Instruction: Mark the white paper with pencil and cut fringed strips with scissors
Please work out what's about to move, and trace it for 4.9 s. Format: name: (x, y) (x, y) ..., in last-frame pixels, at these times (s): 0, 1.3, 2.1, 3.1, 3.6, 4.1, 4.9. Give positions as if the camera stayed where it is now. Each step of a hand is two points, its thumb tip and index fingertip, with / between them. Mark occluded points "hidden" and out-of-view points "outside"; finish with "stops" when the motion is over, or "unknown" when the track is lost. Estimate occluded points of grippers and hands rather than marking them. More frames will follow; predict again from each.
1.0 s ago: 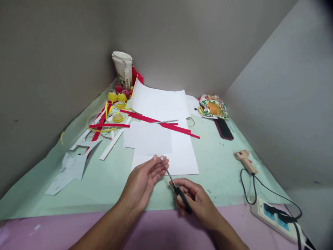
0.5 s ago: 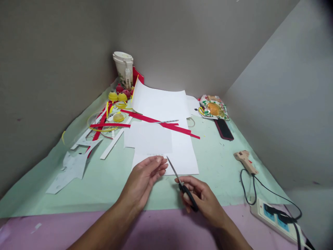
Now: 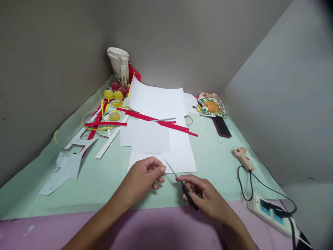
left hand: (167, 167)/(164, 172) (164, 169)/(165, 167) (164, 167)/(164, 165) (161, 168)/(163, 168) (161, 167)/(163, 166) (163, 170)/(161, 161) (162, 166)/(159, 159)
right hand: (182, 196)/(176, 183) (184, 193)/(178, 181) (185, 197)/(175, 184) (186, 199)/(176, 184) (187, 198)/(176, 183) (187, 200)/(176, 185) (185, 202)/(173, 188)

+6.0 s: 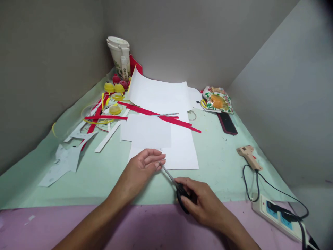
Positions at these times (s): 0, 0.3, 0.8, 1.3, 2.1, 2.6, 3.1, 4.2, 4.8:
left hand: (165, 162)/(161, 155) (165, 162)/(161, 156) (163, 163)/(161, 155) (163, 165)/(161, 155) (164, 164)/(162, 152) (165, 163)/(162, 151) (165, 163)/(163, 167) stops
right hand: (184, 200)/(172, 183) (185, 200)/(172, 182) (185, 200)/(172, 183) (185, 201)/(173, 184) (185, 202)/(173, 183) (185, 200)/(172, 183) (184, 200)/(174, 181) (177, 199)/(171, 185) (178, 199)/(171, 186)

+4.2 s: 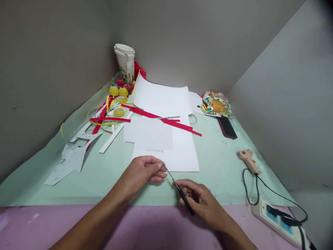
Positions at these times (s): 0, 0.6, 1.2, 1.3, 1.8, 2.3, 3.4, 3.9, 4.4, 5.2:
black-handled scissors: (177, 187) (178, 186) (185, 181) (185, 181) (178, 184) (174, 184) (173, 185) (173, 185) (177, 181) (181, 177)
tiny white paper piece: (163, 165) (163, 165) (162, 164) (162, 165) (161, 160) (163, 157) (163, 160) (163, 160) (163, 159) (164, 163)
left hand: (166, 164)/(165, 168) (166, 165)/(165, 169) (164, 165)/(164, 165) (164, 165)/(165, 165) (162, 159)/(164, 163) (161, 159)/(164, 157) (163, 161)/(164, 159) (163, 161)/(165, 159) (163, 160)/(164, 158) (165, 164)/(167, 161)
right hand: (179, 200)/(172, 187) (180, 200)/(173, 188) (185, 191)/(179, 179) (184, 192)/(179, 179) (181, 199)/(174, 184) (179, 200)/(171, 182) (176, 201)/(170, 182) (177, 201)/(170, 182) (179, 197)/(174, 179) (184, 191)/(179, 175)

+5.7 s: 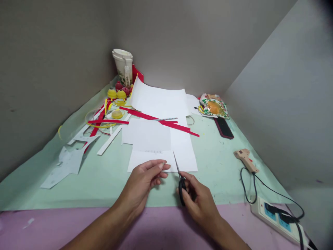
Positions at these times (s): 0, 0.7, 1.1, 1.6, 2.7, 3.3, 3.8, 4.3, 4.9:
black-handled scissors: (181, 177) (181, 177) (180, 176) (177, 182) (179, 178) (190, 163) (187, 162) (183, 159) (183, 159)
tiny white paper piece: (164, 165) (158, 158) (157, 159) (161, 161) (160, 163) (159, 161) (160, 160) (161, 159) (162, 161)
left hand: (165, 164)/(167, 162) (160, 156)/(161, 156) (160, 159)/(161, 157) (163, 160)/(163, 159) (161, 160)/(163, 154) (160, 158)/(162, 156) (161, 160)/(162, 157) (161, 163)/(162, 155) (163, 167)/(164, 158)
right hand: (184, 191)/(179, 174) (184, 191)/(177, 173) (183, 191)/(178, 172) (181, 197)/(174, 179) (184, 192)/(178, 174) (195, 172)/(192, 162) (189, 166)/(184, 156) (165, 163)/(161, 160) (165, 164)/(160, 161)

